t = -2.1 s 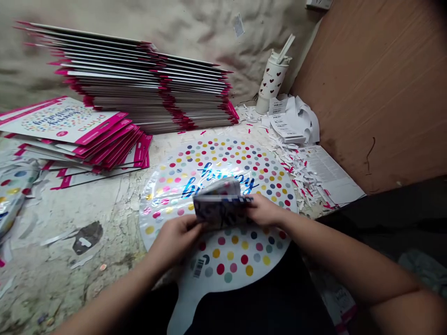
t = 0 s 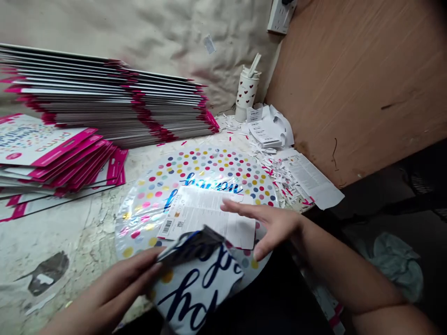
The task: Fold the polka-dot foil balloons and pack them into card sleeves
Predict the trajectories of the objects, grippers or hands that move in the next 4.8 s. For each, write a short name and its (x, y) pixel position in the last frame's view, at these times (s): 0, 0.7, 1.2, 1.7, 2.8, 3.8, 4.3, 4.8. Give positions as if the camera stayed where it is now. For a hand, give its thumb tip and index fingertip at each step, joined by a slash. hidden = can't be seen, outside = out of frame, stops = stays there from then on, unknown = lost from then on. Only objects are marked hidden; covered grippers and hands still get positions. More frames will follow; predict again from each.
folded polka-dot foil balloon: (215, 206) (249, 205) (249, 199) (246, 200) (240, 205) (229, 210) (217, 213) (196, 217)
pink and white card sleeve: (210, 217) (191, 253) (195, 254) (193, 257) (191, 256) (186, 261) (197, 239) (193, 203)
right hand: (249, 263)/(220, 214) (252, 201)/(252, 198) (253, 197)/(253, 196) (248, 201)/(247, 196) (228, 191)/(232, 193) (227, 213)/(225, 205) (224, 200)/(220, 192) (220, 221)/(214, 198)

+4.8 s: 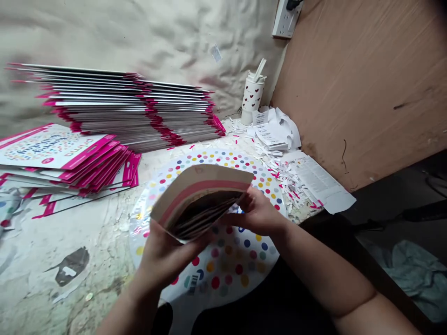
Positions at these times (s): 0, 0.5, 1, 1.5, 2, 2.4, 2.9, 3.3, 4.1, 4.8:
pink and white card sleeve: (201, 205) (222, 230) (219, 230) (222, 223) (219, 209) (208, 223) (203, 213) (192, 213) (205, 223) outside
right hand: (227, 222)/(222, 200) (226, 171)/(221, 186) (209, 223)/(209, 226) (213, 221)/(212, 225) (233, 237)/(218, 216) (226, 256)/(215, 249) (221, 249)/(210, 230) (210, 245)/(202, 236) (235, 250)/(241, 256) (214, 196)/(211, 173)

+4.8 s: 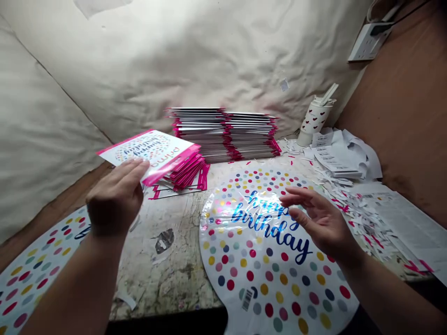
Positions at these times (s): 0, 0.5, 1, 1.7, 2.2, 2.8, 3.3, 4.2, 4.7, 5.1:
pink and white card sleeve: (148, 154) (166, 154) stops
polka-dot happy birthday foil balloon: (269, 228) (271, 225) (273, 222) (273, 221) (268, 218) (268, 200) (259, 209) (237, 193) (237, 192) (290, 158)
left hand: (150, 184)/(154, 169) (239, 248)/(244, 236) (274, 315)/(272, 319) (220, 274)/(238, 261) (215, 269)/(242, 257) (228, 204)/(223, 194) (252, 234)/(252, 215) (275, 244)/(270, 222) (204, 215)/(203, 214) (223, 241)/(217, 215)
right hand: (290, 215)/(288, 192) (316, 333)/(285, 287) (318, 314)/(295, 298) (294, 273)/(287, 276) (342, 270)/(321, 239) (314, 196)/(322, 203) (263, 229)/(264, 206) (218, 239)/(203, 212) (219, 223)/(220, 215) (303, 169)/(294, 168)

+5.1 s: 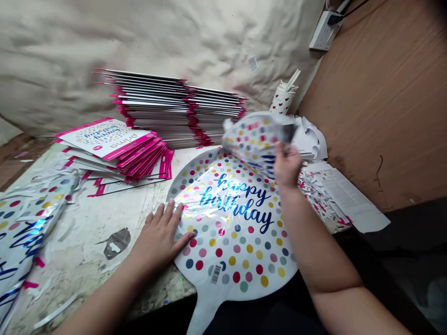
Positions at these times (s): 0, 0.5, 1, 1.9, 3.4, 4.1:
polka-dot happy birthday foil balloon: (257, 141) (227, 216) (223, 219) (234, 238) (224, 228) (250, 257)
left hand: (191, 232)/(183, 206) (222, 246)/(220, 236) (226, 252)/(222, 241) (247, 226)/(254, 222) (233, 266)/(236, 235) (230, 260)/(249, 244)
right hand: (268, 151)/(261, 151) (239, 255)/(228, 244) (272, 201)/(262, 198) (261, 230)/(251, 231) (254, 233)/(247, 210) (267, 252)/(252, 249)

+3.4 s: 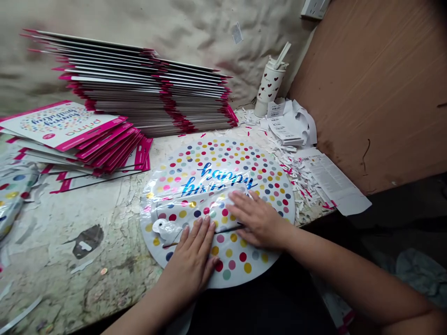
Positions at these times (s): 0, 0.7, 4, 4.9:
polka-dot happy birthday foil balloon: (206, 219) (232, 247) (270, 191) (264, 202)
pink and white card sleeve: (335, 181) (335, 181) hidden (216, 248)
left hand: (215, 256)/(218, 225) (211, 250)/(231, 233) unknown
right hand: (238, 222)/(231, 200) (249, 240)/(234, 238) (274, 190)/(272, 184) (254, 185)/(261, 188)

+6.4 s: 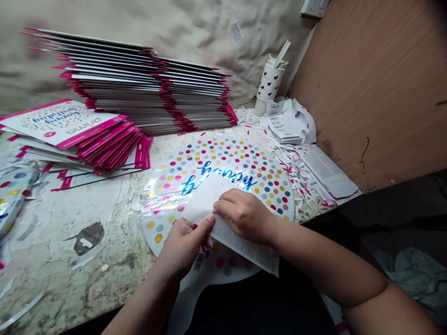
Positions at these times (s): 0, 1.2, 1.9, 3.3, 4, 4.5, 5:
pink and white card sleeve: (230, 221) (212, 210) (210, 198) (235, 194) (26, 123) (45, 126) hidden
left hand: (215, 219)/(213, 242) (178, 230)/(183, 212) (202, 223)/(198, 214) (199, 237)/(206, 214) (1, 145)/(28, 131) (89, 150)/(74, 131) unknown
right hand: (219, 209)/(218, 212) (236, 227)/(221, 225) (232, 229)/(217, 215) (263, 212)/(257, 184) (229, 193)/(224, 181) (250, 217)/(240, 211) (254, 216)/(246, 210)

